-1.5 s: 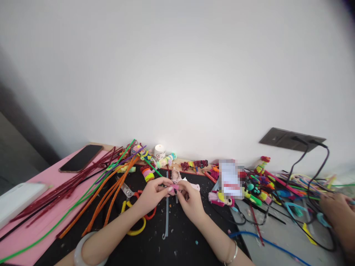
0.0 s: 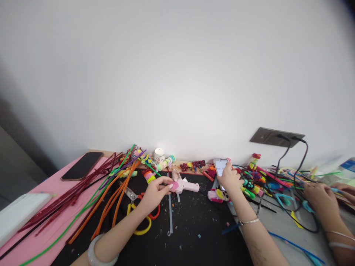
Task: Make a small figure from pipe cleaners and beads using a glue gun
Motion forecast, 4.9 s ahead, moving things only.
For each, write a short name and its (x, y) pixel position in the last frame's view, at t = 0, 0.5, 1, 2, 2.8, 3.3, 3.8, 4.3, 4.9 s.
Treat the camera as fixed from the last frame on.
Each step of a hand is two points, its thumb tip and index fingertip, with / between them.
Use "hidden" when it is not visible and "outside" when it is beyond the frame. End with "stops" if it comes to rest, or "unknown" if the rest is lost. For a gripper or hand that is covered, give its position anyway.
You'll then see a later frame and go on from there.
left hand: (177, 184)/(173, 183) (176, 182)/(172, 182) (177, 184)/(173, 184) (180, 191)/(174, 190) (177, 191)/(176, 192) stops
right hand: (221, 174)/(228, 166) (196, 177)/(192, 172) (180, 188)/(176, 189) (179, 191)/(178, 195) stops

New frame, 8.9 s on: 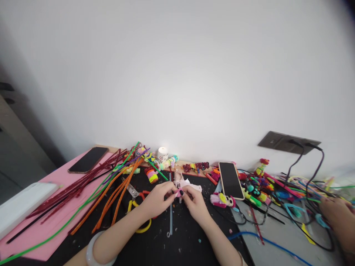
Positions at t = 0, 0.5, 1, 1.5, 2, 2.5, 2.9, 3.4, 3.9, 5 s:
small pink pipe cleaner coil: (179, 194) (179, 194) (179, 194) (179, 193) (179, 194) (179, 193) (178, 193) (185, 186) stops
pink, yellow and orange pipe cleaner cylinder: (151, 175) (151, 175) (151, 175) (151, 175) (151, 175) (151, 175) (151, 175) (152, 175) (153, 176) (177, 184)
left hand: (176, 193)/(176, 197) (176, 193)/(176, 197) (176, 193)/(175, 197) (176, 193)/(175, 197) (177, 192)/(176, 196) (178, 193)/(176, 196) (178, 193)/(176, 197) (161, 175)/(163, 172) (154, 175)/(152, 172) (177, 183)/(174, 182)
right hand: (180, 191)/(180, 198) (180, 192)/(179, 198) (180, 192)/(179, 198) (180, 192)/(179, 198) (180, 192)/(178, 197) (180, 192)/(178, 198) (179, 192)/(178, 198) (185, 185)/(185, 192) (186, 185)/(186, 192) (189, 185)/(189, 195)

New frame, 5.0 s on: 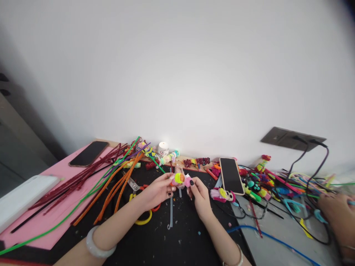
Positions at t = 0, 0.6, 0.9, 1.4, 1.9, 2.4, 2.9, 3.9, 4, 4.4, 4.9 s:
small pink pipe cleaner coil: (188, 182) (184, 185) (183, 185) (181, 185) (184, 180) (180, 182) (180, 182) (178, 183) (178, 183) (179, 185) (184, 181)
pink, yellow and orange pipe cleaner cylinder: (177, 179) (177, 182) (177, 183) (175, 183) (176, 186) (173, 183) (173, 182) (172, 181) (172, 181) (173, 184) (174, 184)
left hand: (177, 177)/(174, 177) (177, 186)/(178, 178) (179, 182)/(179, 178) (182, 188)/(181, 180) (183, 192)/(178, 184) (181, 191)/(176, 182) (181, 189)/(178, 180) (179, 184)/(180, 179) (179, 184)/(180, 180) (180, 190)/(181, 182) (177, 189)/(179, 181)
right hand: (190, 180)/(189, 189) (187, 183)/(187, 193) (184, 182)/(186, 193) (182, 184)/(184, 194) (188, 184)/(184, 184) (183, 188)/(180, 185) (183, 187)/(178, 180) (183, 189)/(176, 178) (183, 189)/(174, 180) (181, 189)/(174, 182) (185, 184)/(181, 181)

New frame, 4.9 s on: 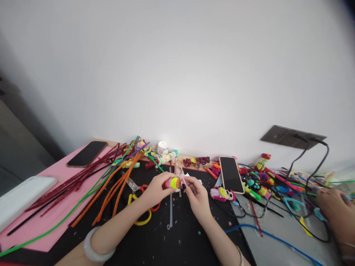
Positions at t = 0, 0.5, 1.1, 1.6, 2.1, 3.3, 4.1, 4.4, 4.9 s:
small pink pipe cleaner coil: (183, 180) (190, 177) (174, 188) (170, 198) (174, 199) stops
pink, yellow and orange pipe cleaner cylinder: (173, 183) (171, 179) (159, 169) (163, 171) (165, 172) (164, 175) stops
left hand: (177, 189)/(178, 180) (173, 183)/(174, 177) (165, 169)/(161, 167) (168, 173)/(167, 170) (168, 175)/(168, 167) (163, 179)/(167, 175) stops
right hand: (185, 184)/(180, 180) (193, 177)/(189, 178) (177, 188)/(171, 188) (177, 194)/(166, 195) (191, 188)/(185, 174) (181, 186)/(182, 185) stops

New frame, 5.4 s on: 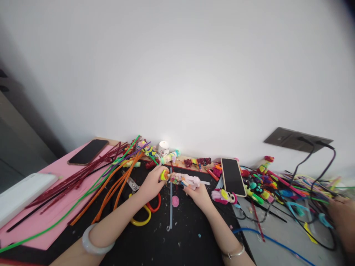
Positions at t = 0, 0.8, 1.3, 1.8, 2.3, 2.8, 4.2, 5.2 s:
left hand: (164, 178)/(168, 177) (164, 179)/(169, 177) (164, 179)/(170, 176) (164, 177)/(169, 175) (164, 176)/(168, 173) (165, 178)/(171, 173) (165, 176)/(171, 170) (163, 175)/(170, 170)
right hand: (183, 188)/(185, 190) (182, 186)/(181, 181) (183, 184)/(181, 180) (183, 186)/(181, 182) (182, 187)/(181, 183) (183, 184)/(181, 178) (183, 183)/(183, 181) (182, 186)/(181, 181)

